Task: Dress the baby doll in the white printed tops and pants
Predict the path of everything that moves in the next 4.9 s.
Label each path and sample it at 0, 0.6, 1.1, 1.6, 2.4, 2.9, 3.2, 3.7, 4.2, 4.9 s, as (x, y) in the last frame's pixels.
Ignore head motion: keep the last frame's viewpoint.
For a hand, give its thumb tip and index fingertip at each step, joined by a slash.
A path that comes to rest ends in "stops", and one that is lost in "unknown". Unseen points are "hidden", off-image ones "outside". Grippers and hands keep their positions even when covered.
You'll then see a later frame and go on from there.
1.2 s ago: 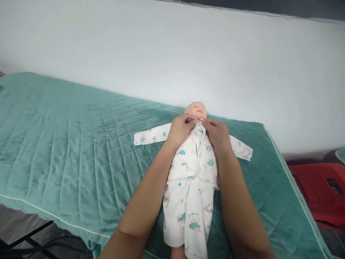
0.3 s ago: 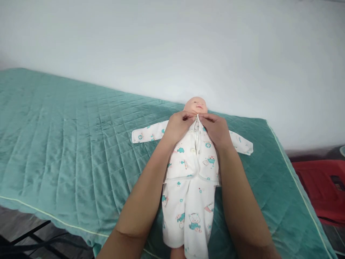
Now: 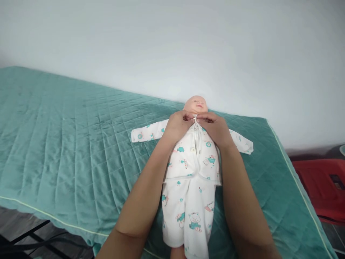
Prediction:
right hand: (197, 120)/(196, 118) (197, 123)/(196, 121) (197, 123)/(197, 120) (199, 120)/(199, 118) (199, 121)/(198, 117) (197, 122)/(198, 116) (197, 123)/(197, 117) (196, 126)/(196, 119) (196, 127)/(197, 119) (201, 124)/(200, 129)

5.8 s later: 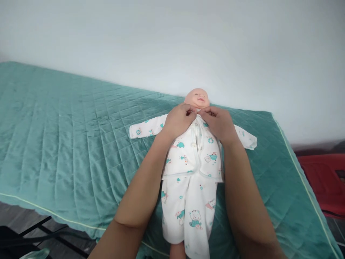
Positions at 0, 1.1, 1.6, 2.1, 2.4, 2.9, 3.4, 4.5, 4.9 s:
left hand: (195, 113)/(197, 115) (201, 126)/(198, 126) (202, 134)/(195, 128) (203, 132)/(198, 128) (199, 131)/(197, 127) (198, 129)/(197, 127) (197, 145)/(194, 149) (199, 153)/(194, 152) (200, 154)/(194, 152)
right hand: (200, 112)/(199, 117) (203, 129)/(203, 129) (195, 138)/(199, 131) (193, 141)/(196, 129) (193, 141)/(197, 128) (200, 131)/(203, 127) (191, 154)/(206, 154) (198, 147)/(202, 155) (197, 147)/(202, 156)

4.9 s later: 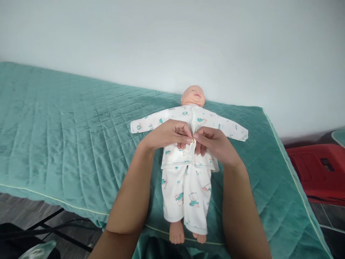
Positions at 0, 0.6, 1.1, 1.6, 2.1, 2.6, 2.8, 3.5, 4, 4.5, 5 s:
left hand: (195, 141)/(191, 141) (190, 144)/(191, 141) (183, 144)/(190, 140) (187, 143)/(191, 136) (192, 142)/(191, 141) (182, 112)/(185, 109) (193, 119)/(196, 111) (193, 121)/(198, 112) (190, 119)/(197, 112) (194, 118)/(199, 104) (193, 118)/(195, 106)
right hand: (192, 134)/(197, 144) (194, 131)/(198, 140) (194, 131)/(198, 141) (193, 131)/(199, 142) (212, 124)/(213, 133) (194, 131)/(197, 114) (194, 131)/(195, 115) (199, 126)/(193, 122) (198, 128)/(192, 125) (200, 124)/(198, 115) (194, 116)/(192, 108)

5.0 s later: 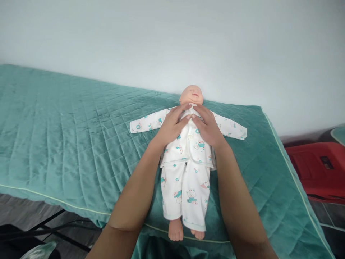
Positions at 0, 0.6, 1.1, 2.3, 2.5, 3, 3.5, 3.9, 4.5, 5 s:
left hand: (191, 117)/(193, 105) (191, 117)/(194, 105) (191, 117)/(193, 106) (190, 115)/(194, 104) (190, 115)/(193, 104) (187, 113)/(190, 105) (156, 127)/(153, 113) (134, 133)/(133, 117) (136, 127)/(135, 119) (134, 127)/(134, 114)
right hand: (192, 115)/(190, 108) (194, 115)/(191, 110) (192, 120)/(191, 109) (197, 116)/(191, 109) (198, 116)/(190, 112) (206, 112)/(201, 108) (220, 127)/(223, 118) (235, 138)/(242, 129) (235, 138)/(240, 129) (235, 137)/(238, 130)

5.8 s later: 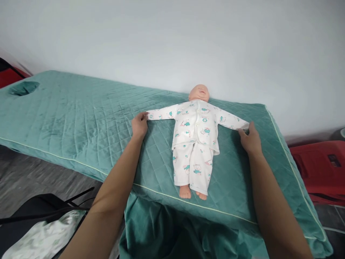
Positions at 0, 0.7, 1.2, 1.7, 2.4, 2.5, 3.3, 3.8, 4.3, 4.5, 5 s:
left hand: (147, 117)/(149, 113) (147, 119)/(149, 112) (145, 121)/(145, 115) (176, 190)/(177, 180) (170, 189)/(172, 185) (167, 190)/(170, 187) (187, 197)/(191, 188) (194, 195)/(198, 191) (184, 201)/(188, 192) (180, 199)/(178, 186) (183, 194)/(181, 187)
right hand: (239, 129)/(250, 122) (240, 129)/(244, 123) (239, 133)/(244, 125) (196, 193)/(190, 185) (192, 186)/(188, 184) (192, 191)/(187, 189) (206, 193)/(207, 185) (215, 201)/(214, 201) (214, 204)/(212, 198) (209, 205)/(207, 195) (192, 192)/(186, 189)

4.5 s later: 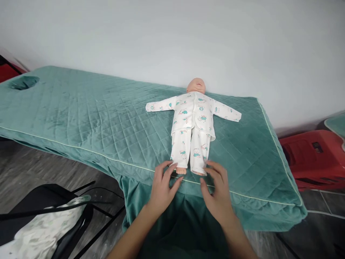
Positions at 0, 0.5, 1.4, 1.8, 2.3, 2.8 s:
left hand: (179, 176)/(177, 164) (181, 172)/(180, 166) (176, 174)/(177, 173) (178, 174)/(179, 173) (184, 174)/(186, 164) (184, 173)/(186, 171)
right hand: (204, 178)/(202, 169) (190, 168)/(184, 167) (189, 173)/(186, 172) (195, 175)/(184, 165) (195, 175)/(189, 166) (198, 177)/(192, 166)

